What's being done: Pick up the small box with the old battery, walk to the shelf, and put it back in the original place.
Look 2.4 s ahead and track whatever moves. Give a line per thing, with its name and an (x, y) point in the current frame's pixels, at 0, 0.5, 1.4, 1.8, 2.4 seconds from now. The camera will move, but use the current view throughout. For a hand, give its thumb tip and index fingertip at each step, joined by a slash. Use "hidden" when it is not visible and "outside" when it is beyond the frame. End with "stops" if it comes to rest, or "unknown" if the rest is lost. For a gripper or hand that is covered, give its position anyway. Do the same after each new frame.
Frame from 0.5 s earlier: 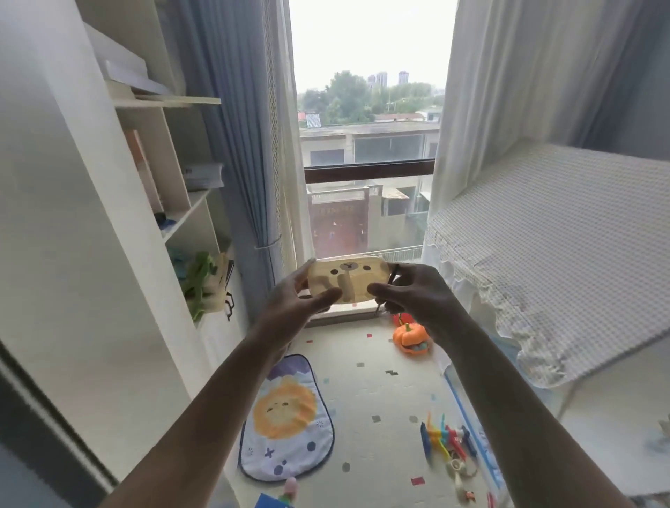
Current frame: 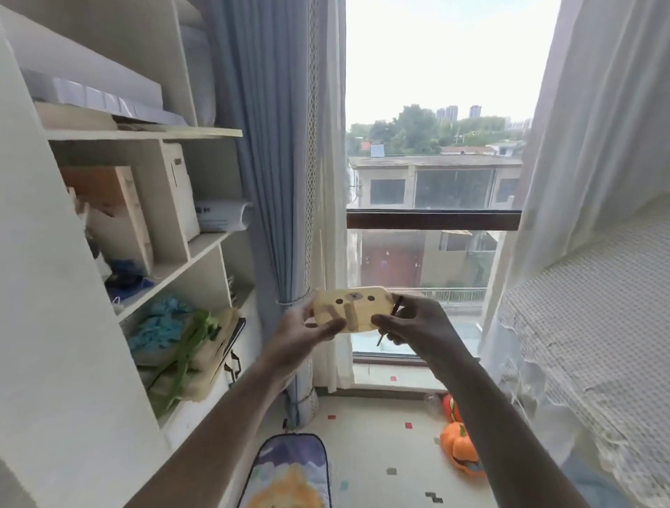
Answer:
small yellow bear-face box: (353, 309) (311, 234) (216, 225) (202, 236) (194, 242)
small black screwdriver: (392, 315) (332, 235) (228, 221) (212, 230) (203, 238)
left hand: (348, 327)/(338, 297) (313, 237)/(291, 230) (222, 228)/(197, 228) (207, 239)/(188, 240) (200, 242)/(191, 239)
right hand: (373, 321)/(375, 311) (325, 238)/(325, 235) (227, 227)/(222, 224) (214, 236)/(209, 235) (207, 243)/(207, 245)

